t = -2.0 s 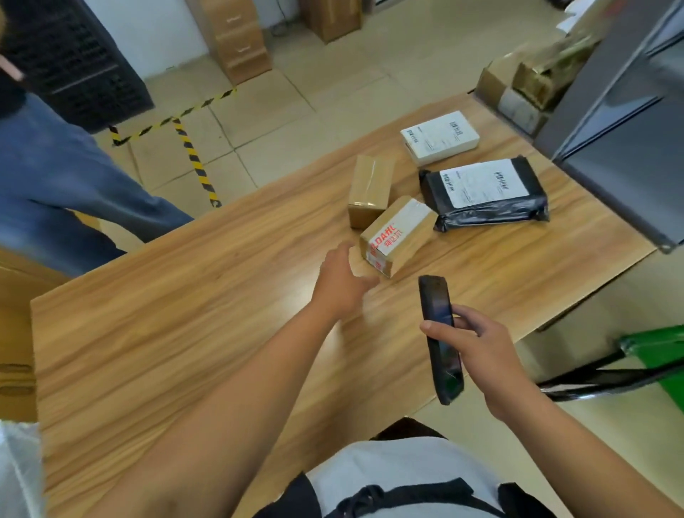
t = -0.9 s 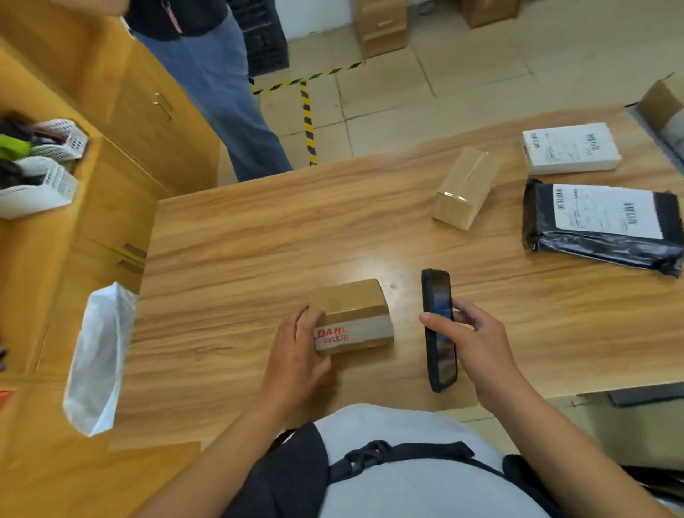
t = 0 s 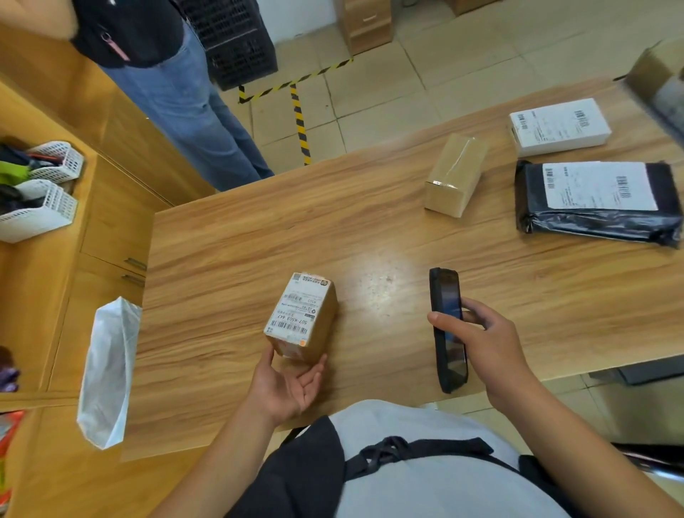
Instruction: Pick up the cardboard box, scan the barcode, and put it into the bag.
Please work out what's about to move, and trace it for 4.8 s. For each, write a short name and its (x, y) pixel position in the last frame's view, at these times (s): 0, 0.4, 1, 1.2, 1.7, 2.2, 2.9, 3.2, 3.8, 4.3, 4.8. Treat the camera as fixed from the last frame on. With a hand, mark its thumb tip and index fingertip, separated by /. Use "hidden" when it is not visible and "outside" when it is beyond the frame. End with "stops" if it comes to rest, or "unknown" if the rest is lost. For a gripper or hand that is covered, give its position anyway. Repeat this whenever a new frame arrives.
black handheld barcode scanner: (449, 329) (437, 328) (398, 338) (385, 343) (378, 360) (369, 365) (409, 363) (426, 351) (370, 331) (253, 349) (114, 380)
cardboard box with red-lettered tape: (302, 316) (281, 314) (292, 286) (298, 284) (321, 308) (320, 309) (320, 310) (325, 308) (300, 314) (93, 346) (27, 403)
left hand: (274, 340)/(321, 355) (240, 327)/(254, 341) (280, 298)/(271, 266) (290, 291)/(292, 258) (334, 297)/(329, 276) (335, 297)/(330, 276) (335, 298)/(329, 276) (334, 296)/(318, 265) (322, 341)/(280, 298) (149, 355)/(100, 342) (73, 403)/(39, 401)
right hand: (430, 312)/(449, 292) (419, 311)/(439, 290) (375, 323)/(403, 296) (356, 333)/(395, 300) (328, 360)/(384, 336) (326, 362)/(374, 349) (360, 364)/(407, 352) (382, 358)/(420, 341) (345, 325)/(353, 315) (228, 347)/(244, 325) (79, 380)/(132, 348)

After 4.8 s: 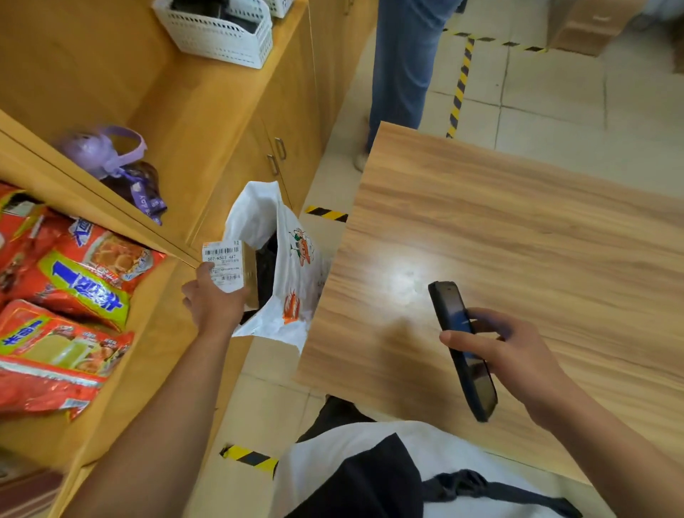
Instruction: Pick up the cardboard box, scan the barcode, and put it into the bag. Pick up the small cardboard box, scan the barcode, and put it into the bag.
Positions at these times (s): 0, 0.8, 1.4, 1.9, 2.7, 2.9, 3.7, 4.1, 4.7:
black handheld barcode scanner: (463, 350) (431, 337) (672, 402) outside outside outside outside outside outside
cardboard box with red-lettered tape: (232, 273) (263, 286) (269, 284) stops
small plain cardboard box: outside outside outside outside outside (664, 320) (526, 358) (548, 363) (554, 336)
left hand: (249, 288)/(210, 264) (259, 276)/(264, 262) (521, 269)/(529, 252) outside outside (634, 358)/(677, 316) (477, 371)/(499, 337) (591, 355)/(528, 315) (552, 377)/(558, 325)
right hand: (450, 339)/(452, 309) (410, 319)/(431, 295) (676, 374)/(683, 360) outside outside outside outside outside outside

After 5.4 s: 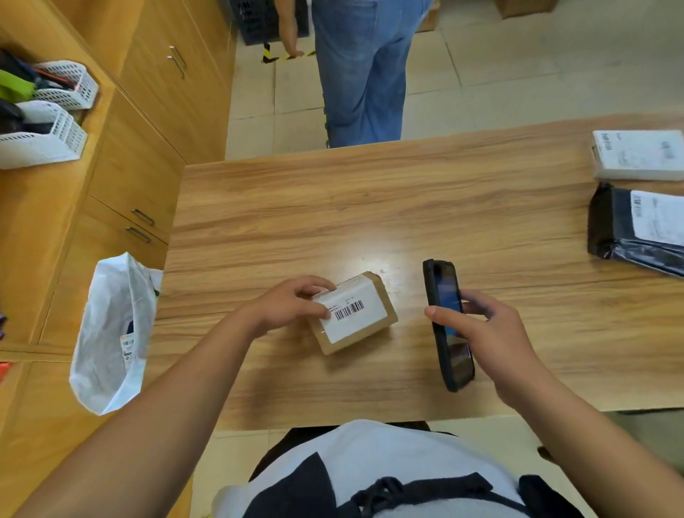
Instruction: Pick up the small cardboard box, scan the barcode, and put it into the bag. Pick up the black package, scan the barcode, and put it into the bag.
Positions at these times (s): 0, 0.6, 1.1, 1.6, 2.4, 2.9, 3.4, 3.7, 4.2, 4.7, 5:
black handheld barcode scanner: (449, 325) (405, 336) (410, 337) (397, 342) (382, 306) (265, 314) (115, 338) (74, 345) (102, 343) (210, 354) (371, 384)
small plain cardboard box: (352, 313) (350, 301) (353, 297) (351, 298) (340, 296) (149, 337) (74, 326) (92, 305) (121, 302) stops
left hand: (330, 315)/(337, 291) (322, 299)/(313, 276) (324, 294)/(319, 274) (324, 291)/(318, 273) (316, 331)/(307, 276) (156, 366)/(99, 362) (78, 340)/(32, 354) (86, 322)/(50, 320) (104, 323)/(97, 308) (172, 299)/(170, 281) (286, 303)/(289, 288)
right hand: (427, 306)/(450, 282) (369, 330)/(404, 305) (359, 340)/(405, 315) (349, 341)/(399, 328) (351, 303)/(371, 289) (229, 315)/(250, 286) (92, 340)/(116, 310) (64, 339)/(74, 312) (68, 340)/(126, 303) (175, 335)/(240, 305) (347, 358)/(396, 335)

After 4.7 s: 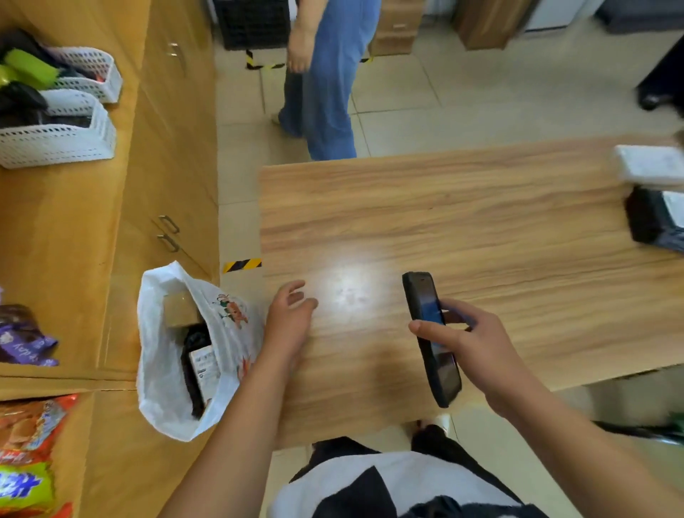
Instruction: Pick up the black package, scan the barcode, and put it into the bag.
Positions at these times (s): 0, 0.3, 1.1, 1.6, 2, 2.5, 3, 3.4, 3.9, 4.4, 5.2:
black handheld barcode scanner: (432, 339) (591, 346) outside outside outside outside outside outside outside (656, 340) (674, 349)
black plastic package: (657, 218) (657, 218) (657, 218) (669, 227) (661, 235) (608, 285) (537, 298) (491, 310) (491, 310) (490, 304) (491, 304)
left hand: (312, 300)/(306, 281) (454, 291)/(455, 277) outside outside outside/(683, 206) (644, 315)/(636, 245) (563, 325)/(554, 260) (481, 310)/(517, 276) (484, 317)/(503, 260) (511, 337)/(478, 284) (512, 338)/(480, 283)
right hand: (413, 321)/(430, 293) (585, 323)/(587, 306) outside outside outside outside outside outside (682, 307)/(678, 294) (632, 339)/(615, 311) (636, 356)/(643, 342)

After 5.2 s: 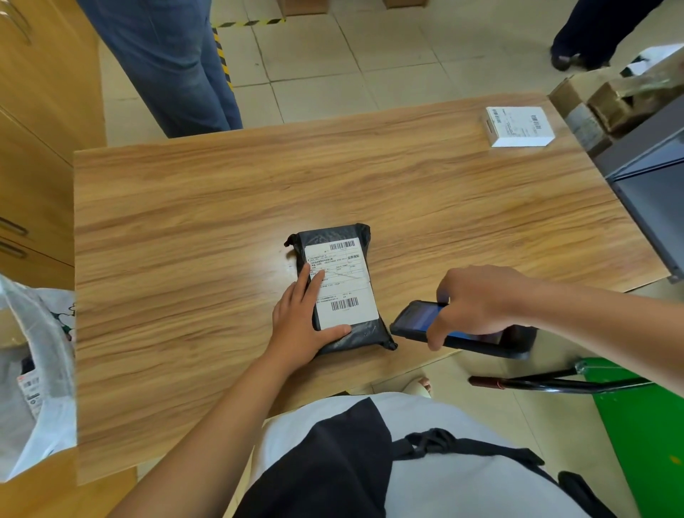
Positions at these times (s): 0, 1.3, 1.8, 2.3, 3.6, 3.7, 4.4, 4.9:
black handheld barcode scanner: (463, 330) (425, 269) (335, 284) (162, 326) (140, 335) (128, 340) (154, 356) (148, 357)
black plastic package: (340, 288) (338, 299) (125, 341) outside outside stops
white woven bag: (35, 374) (35, 374) (35, 374) (35, 374) outside outside outside outside
left hand: (349, 325)/(321, 269) (366, 338)/(315, 291) (176, 369)/(85, 358) outside outside outside/(5, 486) (23, 487)/(28, 489) (32, 499)/(49, 511)
right hand: (420, 343)/(446, 322) (410, 263)/(398, 248) (315, 281)/(314, 259) (125, 329)/(155, 297) (115, 343)/(139, 318) (100, 348)/(126, 325) (112, 365)/(162, 315) (105, 364)/(157, 312)

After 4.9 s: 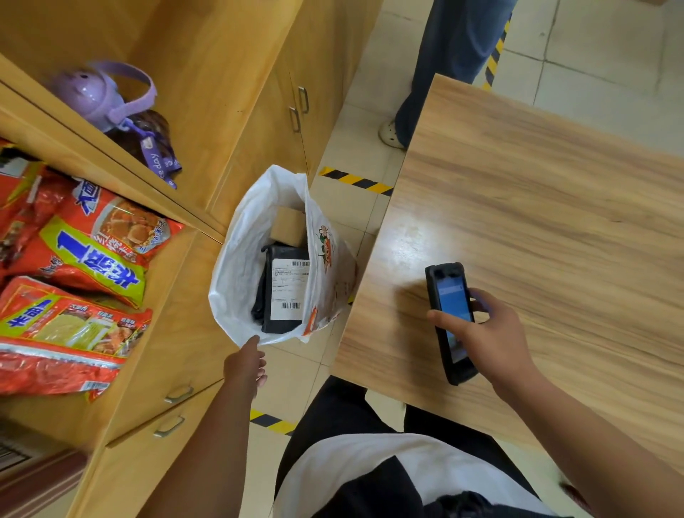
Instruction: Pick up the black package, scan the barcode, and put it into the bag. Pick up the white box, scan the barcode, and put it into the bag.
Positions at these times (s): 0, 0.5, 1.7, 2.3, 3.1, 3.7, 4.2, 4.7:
black handheld barcode scanner: (453, 323) (501, 331) outside outside outside outside outside outside
flat white box: outside outside outside outside outside (608, 395) (599, 386) (606, 386)
white woven bag: (280, 258) (285, 268) hidden hidden hidden (386, 329) stops
left hand: (259, 340)/(265, 357) (278, 295)/(281, 307) outside outside outside (655, 435)/outside (670, 442)/(659, 385) (649, 421)/(648, 367)
right hand: (430, 310)/(465, 282) (484, 314)/(515, 289) outside outside outside outside outside outside

